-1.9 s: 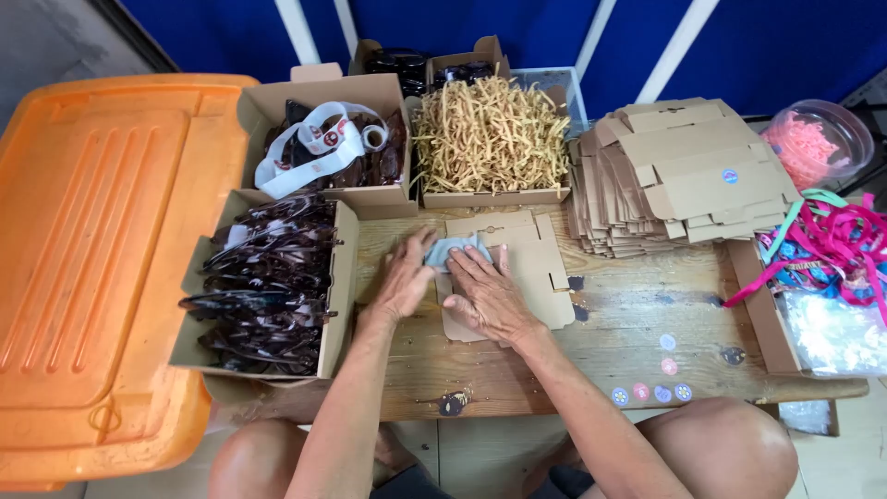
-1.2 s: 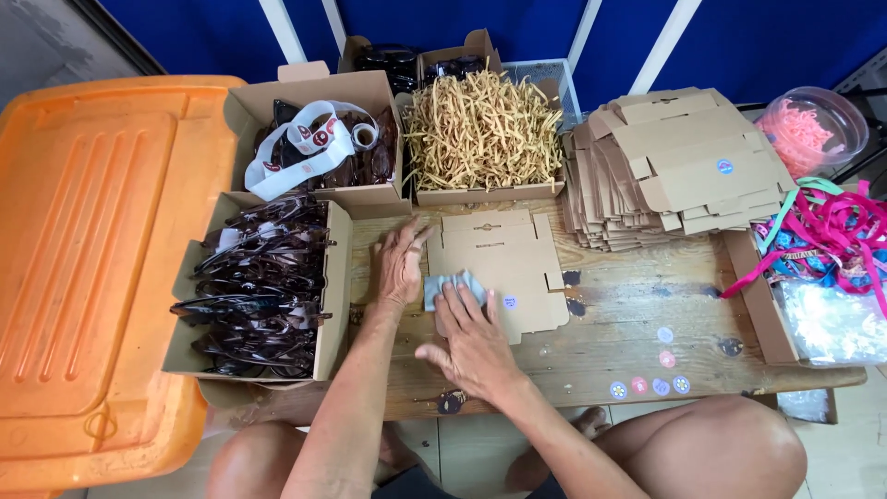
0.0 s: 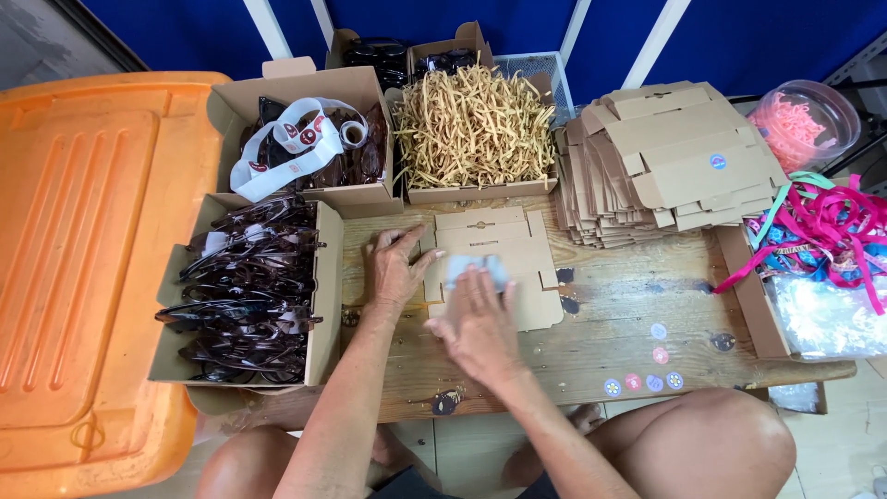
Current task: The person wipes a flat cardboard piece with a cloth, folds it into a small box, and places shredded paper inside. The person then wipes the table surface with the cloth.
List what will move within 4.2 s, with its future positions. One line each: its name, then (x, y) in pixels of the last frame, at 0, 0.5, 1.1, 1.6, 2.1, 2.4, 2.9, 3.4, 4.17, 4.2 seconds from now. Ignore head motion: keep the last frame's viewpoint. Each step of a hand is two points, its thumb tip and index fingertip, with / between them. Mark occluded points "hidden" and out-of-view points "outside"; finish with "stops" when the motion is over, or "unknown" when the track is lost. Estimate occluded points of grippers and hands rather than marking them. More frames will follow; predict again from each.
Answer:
light blue-grey wiping cloth: (475, 273) (550, 268) (526, 271) (462, 299) (548, 299) (532, 294) (453, 315) (503, 319) (544, 278) (541, 275)
right hand: (427, 316)/(463, 304) (498, 297)/(536, 268) (475, 306)/(513, 276) (419, 355)/(447, 300) (494, 341)/(531, 304) (475, 330)/(513, 295) (407, 380)/(439, 321) (459, 374)/(489, 319) (481, 315)/(526, 280) (479, 310)/(525, 276)

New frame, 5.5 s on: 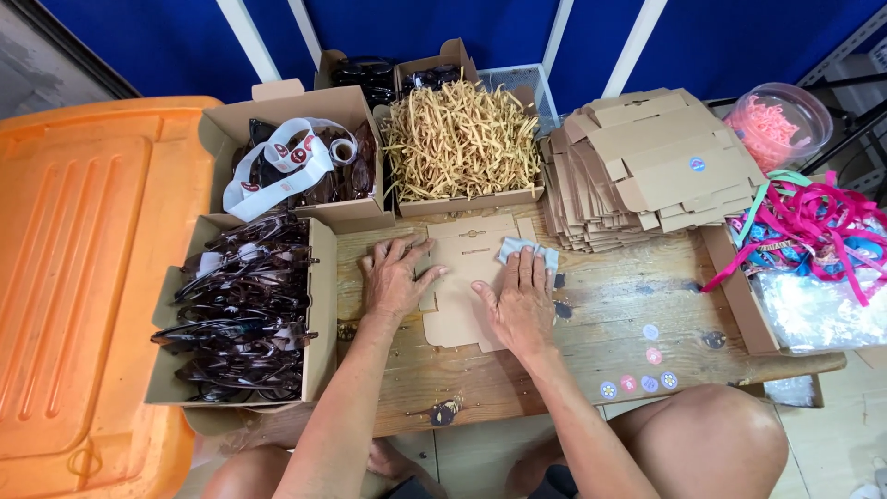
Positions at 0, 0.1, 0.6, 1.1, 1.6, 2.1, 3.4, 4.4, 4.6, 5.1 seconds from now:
light blue-grey wiping cloth: (528, 255) (527, 248) (487, 247) (485, 267) (525, 261) (533, 283) (442, 245) (506, 249) (529, 245) (443, 251)
left hand: (443, 269)/(435, 242) (443, 268)/(434, 242) (427, 251)/(434, 244) (424, 251)/(434, 243) (457, 284)/(435, 242) (455, 284)/(435, 242) (421, 281)/(415, 225) (454, 282)/(434, 240) (454, 281)/(434, 240) (407, 257)/(408, 225)
right hand: (472, 284)/(515, 257) (473, 267)/(512, 247) (440, 279)/(470, 248) (441, 300)/(468, 272) (475, 292)/(509, 266) (484, 317)/(515, 289) (393, 283)/(421, 249) (468, 270)/(492, 248) (483, 266)/(514, 248) (400, 294)/(426, 255)

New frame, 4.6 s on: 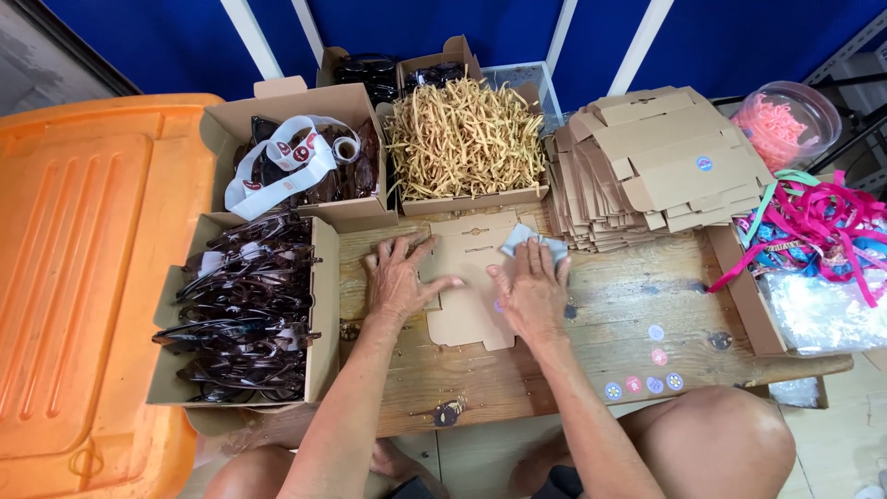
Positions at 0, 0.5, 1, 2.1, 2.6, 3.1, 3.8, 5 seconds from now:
light blue-grey wiping cloth: (535, 245) (448, 251) (452, 285) (436, 235) (436, 254) (446, 271) (456, 304) (551, 291)
left hand: (460, 282)/(439, 240) (412, 258)/(412, 225) (408, 259)/(412, 224) (398, 267)/(396, 219) (397, 263)/(402, 221) (400, 262)/(403, 222) (429, 263)/(410, 223) (424, 262)/(433, 250)
right hand: (489, 267)/(520, 248) (406, 295)/(431, 255) (409, 328)/(434, 290) (394, 275)/(416, 238) (420, 271)/(415, 262) (441, 289)/(427, 284) (448, 326)/(431, 310) (538, 311)/(534, 295)

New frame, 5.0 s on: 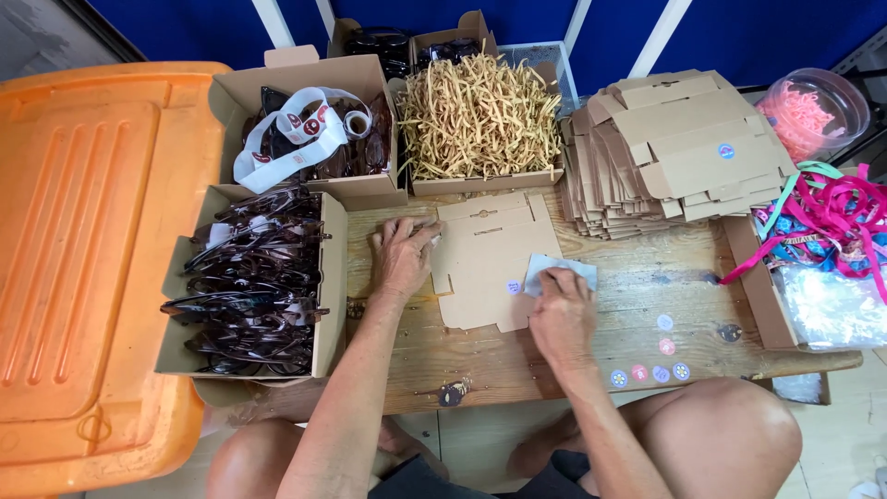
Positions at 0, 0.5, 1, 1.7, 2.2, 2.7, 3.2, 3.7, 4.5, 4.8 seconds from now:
light blue-grey wiping cloth: (560, 276) (485, 279) (557, 266) (508, 272) (562, 252) (554, 273) (458, 298) (466, 336) (558, 294) (562, 326)
left hand: (432, 242)/(441, 231) (428, 243)/(440, 231) (429, 244)/(441, 232) (431, 242)/(441, 231) (445, 246)/(447, 227) (451, 248)/(445, 224) stops
right hand: (546, 296)/(542, 280) (470, 300)/(463, 279) (542, 285)/(541, 262) (490, 295)/(484, 275) (530, 263)/(536, 245) (517, 294)/(529, 271) (427, 332)/(433, 300) (441, 377)/(444, 341) (508, 321)/(531, 291) (517, 354)/(538, 321)

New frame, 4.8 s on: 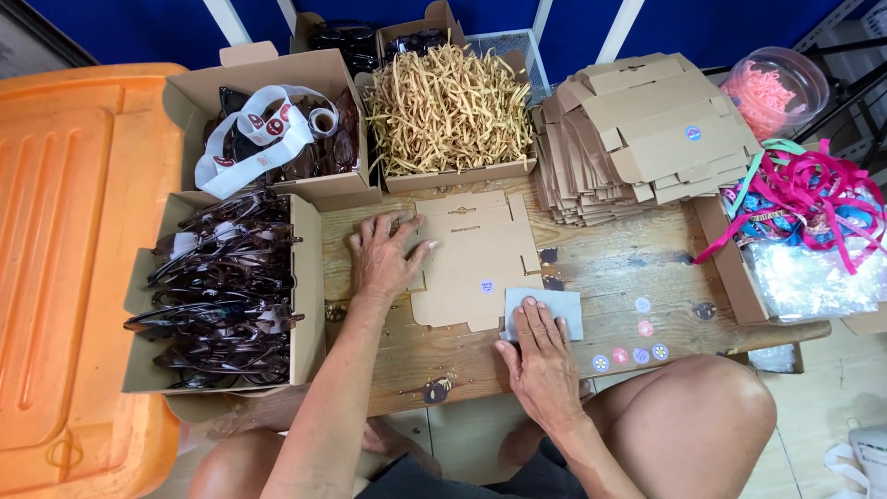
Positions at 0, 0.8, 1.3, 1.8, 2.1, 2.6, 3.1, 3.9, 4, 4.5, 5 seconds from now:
light blue-grey wiping cloth: (542, 315) (511, 329) (464, 297) (586, 263) stops
flat cardboard box blank: (473, 259) (473, 259) (473, 259) (473, 259) (473, 260) (471, 257) (526, 178) (432, 296) (447, 280) (479, 262) (459, 282)
left hand: (435, 243)/(421, 217) (437, 245)/(421, 218) (430, 244)/(424, 221) (430, 243)/(423, 218) (430, 242)/(422, 219) (426, 236)/(419, 219) (417, 231)/(405, 202) (361, 217)/(379, 202) (372, 222)/(395, 211) (408, 230)/(407, 221) (432, 249)/(420, 220)
right hand: (500, 345)/(519, 311) (472, 362)/(491, 326) (419, 346)/(436, 291) (525, 263)/(558, 225) (517, 247)/(529, 230) (495, 268)/(504, 249) (547, 242)/(539, 214) (472, 327)/(454, 320) (492, 301)/(477, 296) (483, 276)/(499, 250) (486, 334)/(459, 294)

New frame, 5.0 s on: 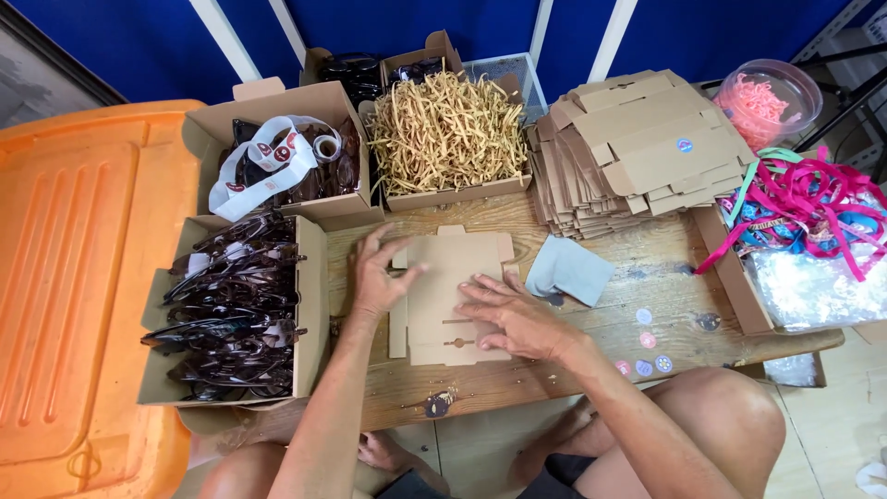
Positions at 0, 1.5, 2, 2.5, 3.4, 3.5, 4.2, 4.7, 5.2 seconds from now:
light blue-grey wiping cloth: (571, 270) (502, 238) (508, 242) (495, 236) (444, 237) (441, 237) (441, 262) (509, 254) (434, 255)
flat cardboard box blank: (453, 297) (469, 276) stops
left hand: (428, 266)/(415, 238) (454, 300)/(428, 258) (455, 301)/(428, 259) (452, 300)/(429, 258) (440, 305)/(421, 261) (440, 308)/(417, 261) (428, 307)/(411, 277) (445, 307)/(413, 276) (428, 305)/(412, 278)
right hand: (482, 347)/(455, 309) (447, 262)/(489, 224) (454, 272)/(494, 229) (437, 263)/(479, 222) (406, 268)/(424, 230) (406, 271)/(420, 233) (411, 301)/(423, 259) (468, 273)/(495, 243) (398, 295)/(414, 255)

